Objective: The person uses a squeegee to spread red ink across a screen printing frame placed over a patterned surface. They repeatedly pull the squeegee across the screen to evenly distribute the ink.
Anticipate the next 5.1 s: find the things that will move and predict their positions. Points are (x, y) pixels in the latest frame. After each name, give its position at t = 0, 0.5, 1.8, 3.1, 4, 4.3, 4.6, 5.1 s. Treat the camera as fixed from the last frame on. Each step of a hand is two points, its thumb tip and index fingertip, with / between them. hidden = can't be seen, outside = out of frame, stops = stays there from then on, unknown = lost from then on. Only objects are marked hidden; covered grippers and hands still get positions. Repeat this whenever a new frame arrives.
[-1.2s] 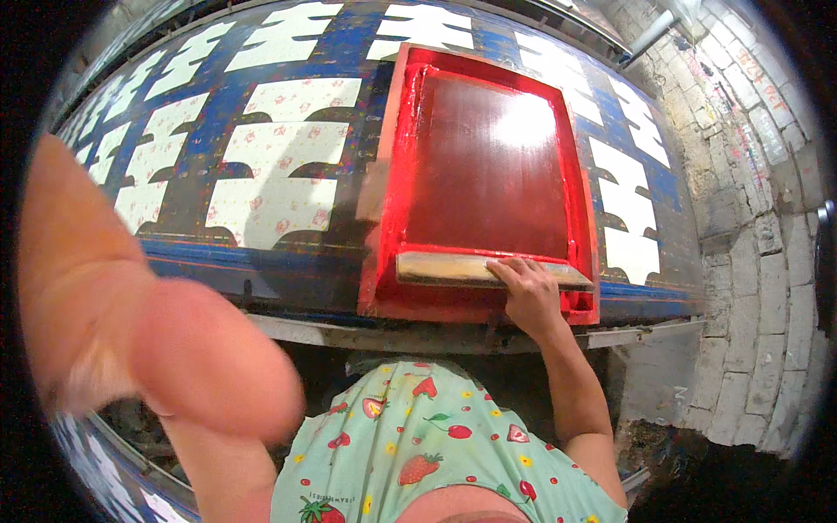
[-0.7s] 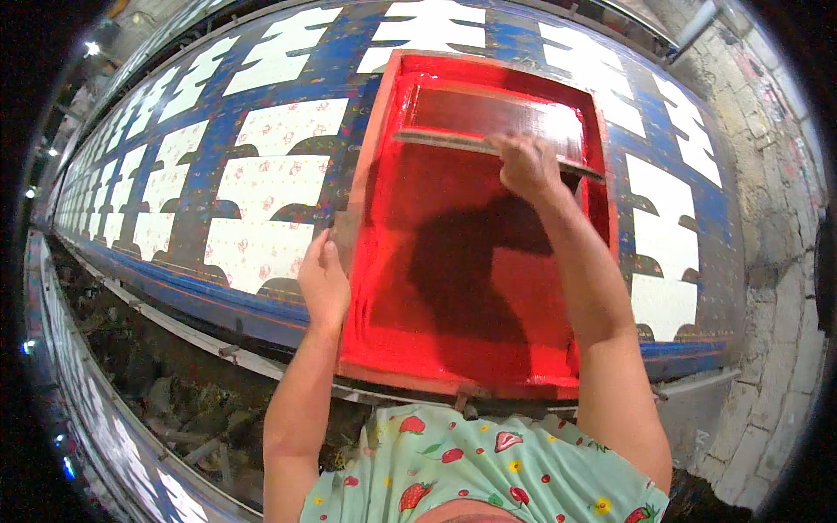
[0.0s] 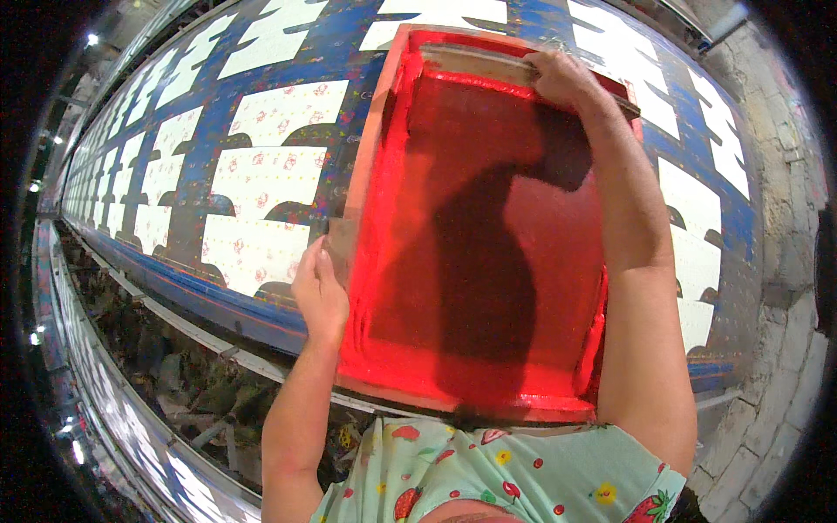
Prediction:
red screen printing frame: (497, 216) (491, 229) (517, 232) (640, 246) (681, 271) (675, 266) (685, 272) (682, 281)
wooden squeegee: (530, 69) (510, 245) (469, 375) (469, 375) (469, 375) (632, 373) (652, 354) (657, 364)
left hand: (321, 250)/(322, 238) (334, 235)/(330, 216) (340, 228)/(329, 219) (507, 244)/(487, 225) (598, 292)/(581, 281) (602, 289)/(578, 275) (622, 281)/(589, 259) (620, 280)/(594, 258)
right hand: (535, 78)/(525, 67) (530, 260)/(509, 241) (594, 352)/(616, 331) (695, 344)/(700, 326) (715, 356)/(723, 342) (675, 406)/(676, 396) (673, 385)/(668, 371) (675, 386)/(672, 376)

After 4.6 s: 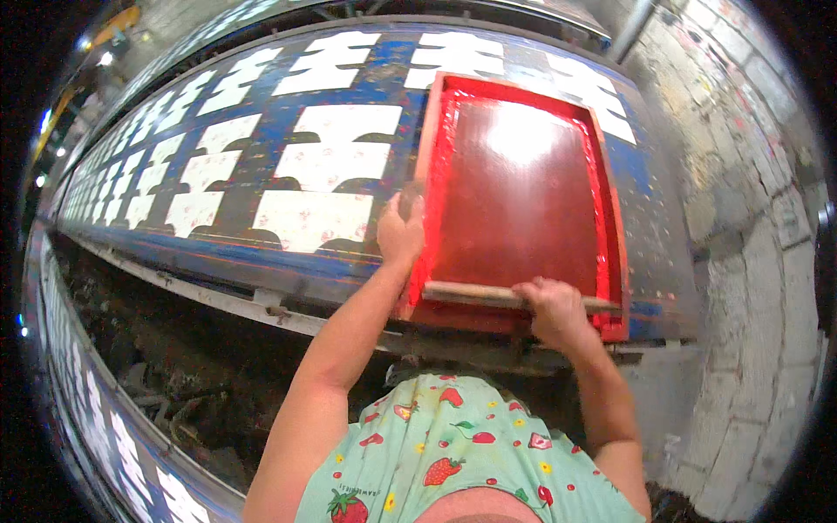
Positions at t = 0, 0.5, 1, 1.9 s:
wooden squeegee: (521, 297) (525, 303) (520, 176) (519, 130)
left hand: (418, 198)/(397, 194) (412, 195)/(401, 192) (400, 202)/(394, 201) (389, 210)/(389, 226)
right hand: (536, 310)/(520, 293) (537, 310)/(521, 293) (532, 177)/(519, 164) (532, 122)/(524, 116)

